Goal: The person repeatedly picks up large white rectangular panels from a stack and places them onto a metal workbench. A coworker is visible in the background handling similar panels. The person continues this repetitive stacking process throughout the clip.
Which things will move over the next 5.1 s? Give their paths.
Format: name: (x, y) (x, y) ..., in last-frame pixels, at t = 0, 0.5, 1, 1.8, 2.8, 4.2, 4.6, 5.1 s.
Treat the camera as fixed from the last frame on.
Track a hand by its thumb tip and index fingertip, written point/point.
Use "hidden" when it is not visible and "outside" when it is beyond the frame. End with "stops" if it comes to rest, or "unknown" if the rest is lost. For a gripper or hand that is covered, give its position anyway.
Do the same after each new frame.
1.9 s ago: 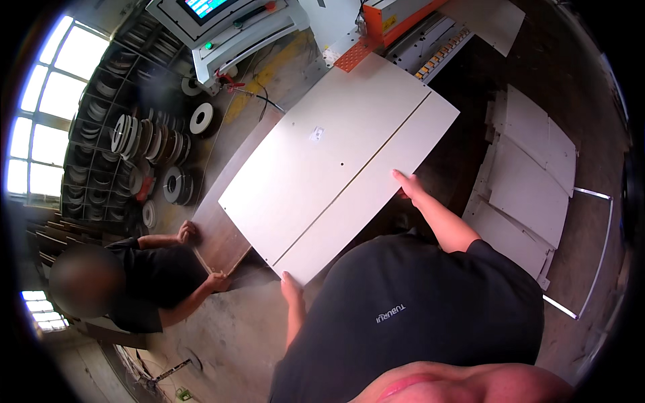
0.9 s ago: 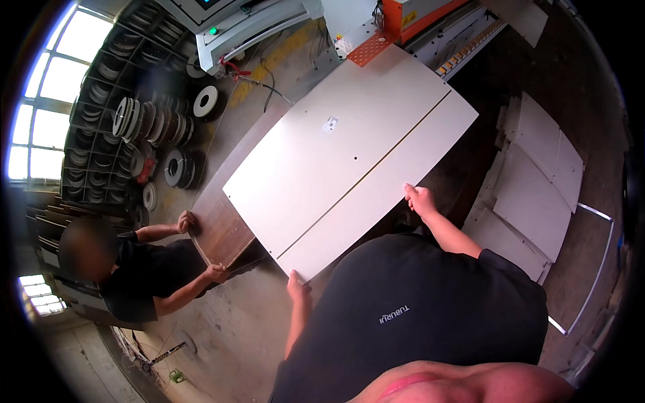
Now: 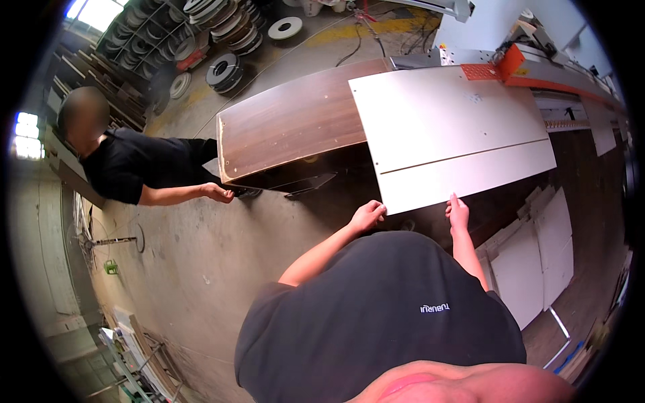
large white grooved panel: (459, 133) (604, 114) stops
white panel with edge holes: (487, 301) (487, 301) (487, 301) (489, 310) (536, 271) (459, 126) (451, 112) (456, 110)
left hand: (384, 206)/(383, 211) (309, 238)/(307, 241) (355, 188)/(353, 191) (441, 223)/(434, 224) (490, 223)/(483, 223) (332, 174)/(330, 184) (333, 168)/(330, 177) (339, 187)/(326, 162)
right hand: (453, 193)/(448, 204) (414, 219)/(414, 223) (436, 271)/(432, 276) (482, 273)/(471, 270) (472, 261)/(464, 254) (465, 174)/(460, 177) (466, 157)/(462, 155) (473, 161)/(462, 155)

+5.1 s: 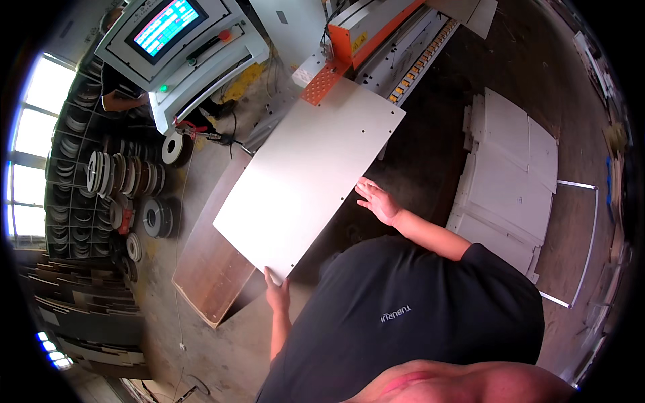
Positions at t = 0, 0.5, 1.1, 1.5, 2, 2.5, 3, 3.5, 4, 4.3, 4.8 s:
white panel with edge holes: (307, 176) (318, 161) (345, 123) (447, 30) stops
white panel with sticker: (509, 193) (509, 193) (509, 193) (509, 193) (501, 198) (497, 204) (496, 203) (483, 193) (446, 187) (402, 179) (327, 184)
left hand: (288, 281)/(264, 270) (305, 255)/(280, 245) (326, 222)/(306, 197) (366, 218)/(365, 202) (372, 239)/(369, 232) (385, 228)/(380, 227) (414, 210)/(410, 211) (437, 178)/(432, 185) (371, 190)/(376, 201) (310, 227)/(317, 230) (271, 274)/(279, 278)
right hand: (369, 185)/(360, 180) (387, 156)/(380, 151) (426, 233)/(423, 234) (445, 243)/(441, 247) (476, 207)/(468, 211) (465, 222)/(454, 220) (456, 229)/(443, 225) (477, 232)/(469, 228) (464, 226)/(455, 225) (442, 209)/(434, 212) (370, 201)/(369, 211)

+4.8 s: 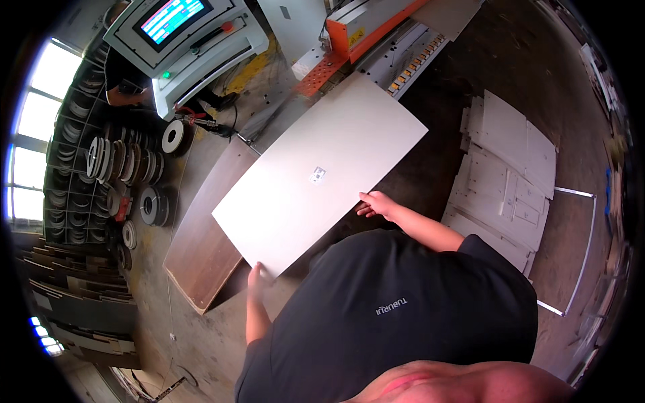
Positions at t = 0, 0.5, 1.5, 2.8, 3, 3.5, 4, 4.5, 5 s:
white panel with sticker: (317, 173) (293, 167) (317, 143) (439, 58) stops
plain white panel: (491, 245) (491, 245) (491, 245) (470, 259) (467, 260) (471, 266) (451, 252) (420, 236) (374, 190)
left hand: (259, 263)/(267, 267) (251, 263)/(259, 266) (279, 230)/(290, 233) (337, 263)/(331, 265) (340, 262)/(334, 263) (380, 253)/(374, 254) (403, 237)/(397, 239) (358, 225)/(355, 238) (285, 242)/(293, 246)
right hand: (360, 193)/(359, 204) (338, 178)/(341, 189) (372, 145)/(370, 155) (429, 273)/(422, 282) (433, 272)/(423, 283) (426, 283)/(417, 278) (431, 285)/(422, 280) (428, 271)/(420, 271) (423, 218)/(418, 222)

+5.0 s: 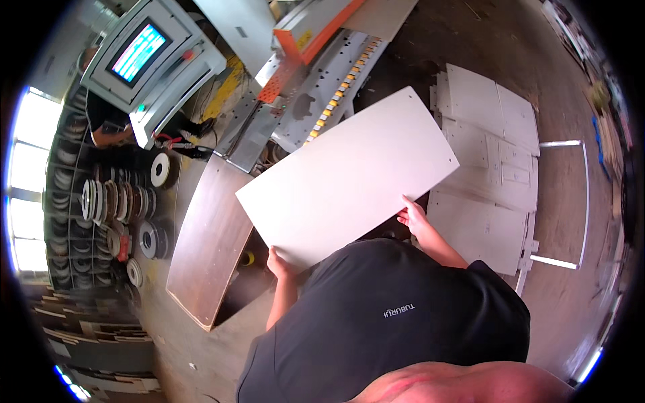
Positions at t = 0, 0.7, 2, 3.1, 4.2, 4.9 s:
plain white panel: (348, 179) (240, 184) (216, 159) outside stops
white drilled panel with sticker: (479, 232) (479, 232) (479, 232) (479, 232) (453, 227) (401, 216)
left hand: (272, 246)/(281, 249) (250, 268)/(260, 269) (262, 255)/(270, 260) (315, 261)/(316, 261) (404, 229)/(401, 233) (355, 206)/(354, 217)
right hand: (403, 197)/(399, 202) (326, 178)/(327, 180) (319, 166)/(319, 157) (418, 260)/(413, 267) (421, 254)/(407, 250) (427, 254)/(419, 254)

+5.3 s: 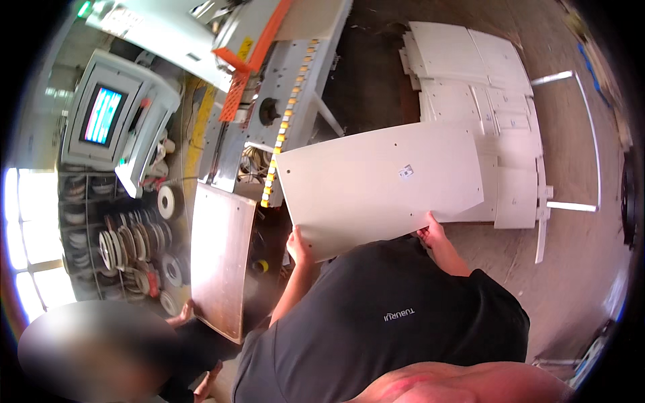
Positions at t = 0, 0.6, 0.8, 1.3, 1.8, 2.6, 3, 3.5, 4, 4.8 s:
white drilled panel with sticker: (385, 186) (284, 182) (263, 190) (256, 187) (256, 186) (268, 162) (275, 146) (271, 111) stops
small white panel with sticker: (474, 191) (474, 191) (474, 191) (474, 191) (474, 191) (474, 191) (474, 191) (474, 191) (474, 191) (458, 202)
left hand: (297, 225)/(307, 230) (261, 272)/(265, 266) (256, 280)/(265, 278) (256, 276)/(266, 273) (266, 282)/(273, 283) (272, 257)/(281, 257) (284, 234)/(292, 235) (322, 276)/(321, 277) (334, 252)/(336, 253) (347, 256)/(347, 257)
right hand: (428, 211)/(422, 215) (337, 180)/(340, 183) (312, 184)/(316, 185) (299, 182)/(300, 176) (298, 183)/(298, 177) (309, 148)/(308, 145) (333, 169)/(333, 166) (407, 217)/(408, 222) (436, 219)/(434, 230) (442, 234)/(436, 234)

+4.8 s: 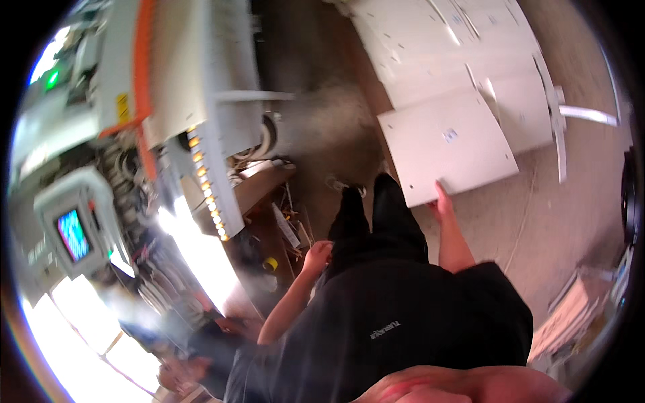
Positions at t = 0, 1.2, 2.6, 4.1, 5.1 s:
small white panel with sticker: (446, 144) (197, 210) (187, 179) (193, 102) (193, 102)
left hand: (330, 245)/(332, 244) (256, 243)/(257, 231) (304, 244)/(309, 242) (307, 250)/(311, 249) (386, 241)/(385, 242)
right hand: (438, 182)/(431, 181) (256, 208)/(259, 198) (234, 194)/(251, 195) (290, 129)/(297, 128) (482, 165)/(481, 174)

